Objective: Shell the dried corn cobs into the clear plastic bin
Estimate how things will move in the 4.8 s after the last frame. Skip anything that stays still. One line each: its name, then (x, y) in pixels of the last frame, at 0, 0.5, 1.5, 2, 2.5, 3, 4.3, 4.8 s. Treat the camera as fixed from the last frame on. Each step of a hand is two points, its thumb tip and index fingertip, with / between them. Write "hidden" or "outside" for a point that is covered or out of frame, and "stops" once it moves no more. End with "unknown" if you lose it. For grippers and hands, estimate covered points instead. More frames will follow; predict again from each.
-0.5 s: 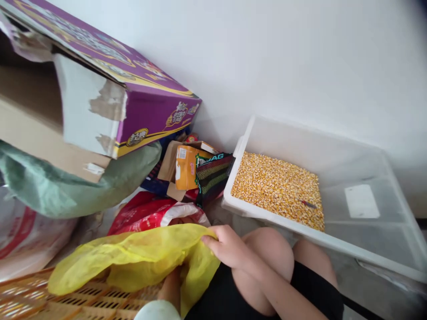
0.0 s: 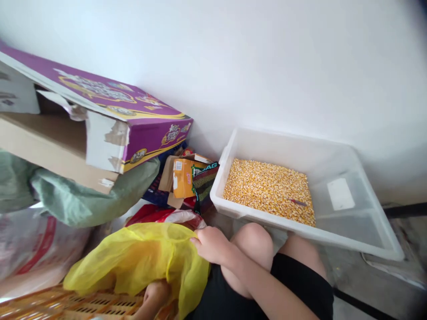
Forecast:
full yellow corn cob: hidden (148, 303) (204, 236) (254, 215) (289, 185) (288, 184) (294, 181) (289, 182)
yellow mesh bag: (145, 260) outside stops
right hand: (192, 239)/(196, 243) (173, 304)/(168, 257) (216, 246)/(214, 236) (280, 227)/(267, 209) (305, 193)/(295, 178) (303, 192)/(297, 178) (310, 193)/(305, 179) (307, 193)/(302, 180)

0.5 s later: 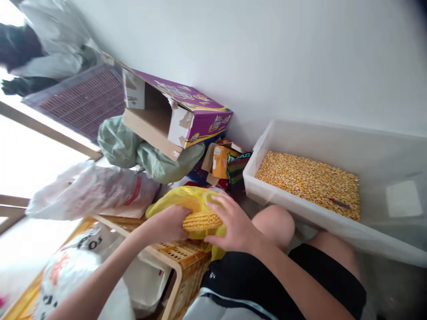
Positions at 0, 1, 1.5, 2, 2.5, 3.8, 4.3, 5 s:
full yellow corn cob: (199, 221) (233, 205) (279, 189) (322, 171) (321, 172) (330, 171) (324, 171) (326, 172)
right hand: (213, 228)/(211, 202) (242, 214)/(241, 207) (302, 202)/(292, 186) (341, 183)/(331, 166) (340, 182)/(334, 167) (349, 185)/(345, 170) (345, 184)/(340, 170) (345, 183)/(339, 167)

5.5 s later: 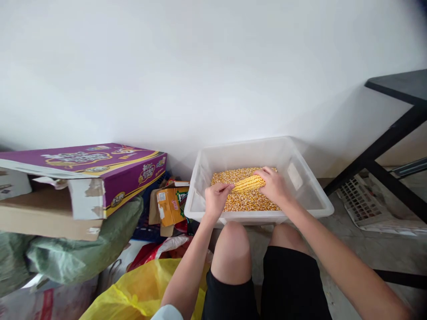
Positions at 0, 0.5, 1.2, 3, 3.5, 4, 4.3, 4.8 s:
full yellow corn cob: (249, 185) (250, 183) (246, 185) (245, 182) (239, 182) (233, 157) (229, 165) (226, 168)
right hand: (265, 185)/(253, 176) (265, 185)/(254, 176) (261, 188)/(249, 180) (259, 189)/(251, 178) (246, 203)/(241, 196) (247, 155)/(246, 145) (229, 151)/(228, 146) (230, 160)/(229, 150)

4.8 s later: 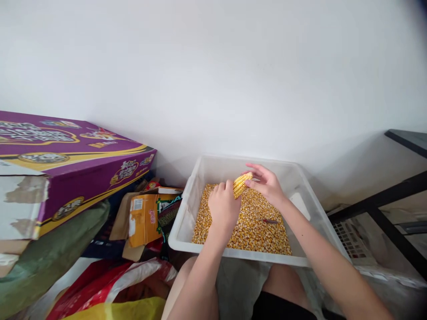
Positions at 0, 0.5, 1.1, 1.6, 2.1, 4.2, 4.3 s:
full yellow corn cob: (235, 188) (232, 194) (241, 196) (236, 191) (235, 196) (150, 250) (177, 244)
left hand: (236, 195)/(233, 190) (233, 195)/(237, 192) (236, 202)/(241, 195) (247, 200)/(237, 202) (240, 204)/(235, 202) (167, 256)/(158, 252) (184, 249)/(176, 242)
right hand: (245, 183)/(244, 169) (247, 184)/(248, 187) (253, 184)/(254, 187) (246, 187)/(242, 183) (242, 193)/(238, 194) (140, 302)/(139, 305) (185, 258)/(179, 261)

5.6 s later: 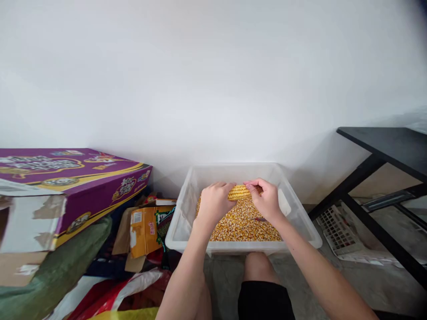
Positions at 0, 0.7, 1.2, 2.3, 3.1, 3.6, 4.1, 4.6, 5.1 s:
full yellow corn cob: (233, 193) (220, 195) (219, 193) (211, 195) (211, 194) (215, 192) (216, 190) (117, 220) (125, 277)
left hand: (232, 199)/(236, 185) (219, 197)/(225, 186) (213, 197)/(220, 183) (212, 200)/(212, 186) (218, 201)/(217, 204) (221, 201)/(219, 205) (221, 202)/(220, 204) (123, 230)/(138, 216) (134, 265)/(144, 254)
right hand: (248, 185)/(246, 187) (232, 183)/(231, 186) (234, 187)/(234, 185) (226, 185)/(223, 182) (236, 176)/(236, 174) (227, 185)/(229, 193) (229, 184)/(230, 191) (163, 268)/(167, 278) unknown

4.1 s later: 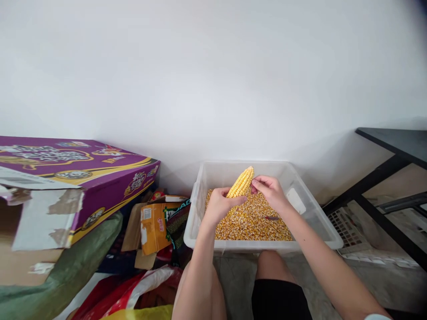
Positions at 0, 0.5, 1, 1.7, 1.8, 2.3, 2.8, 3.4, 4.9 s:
full yellow corn cob: (238, 188) (147, 217) (151, 278) (207, 254) (211, 251) (232, 248) (233, 248) (237, 244) (242, 247)
left hand: (244, 200)/(242, 201) (156, 228)/(166, 213) (161, 265)/(167, 253) (206, 264)/(205, 258) (208, 265)/(208, 256) (233, 253)/(231, 250) (245, 251)/(235, 249) (248, 245)/(240, 247) (256, 248)/(247, 246)
right hand: (253, 181)/(252, 188) (187, 268)/(189, 278) unknown

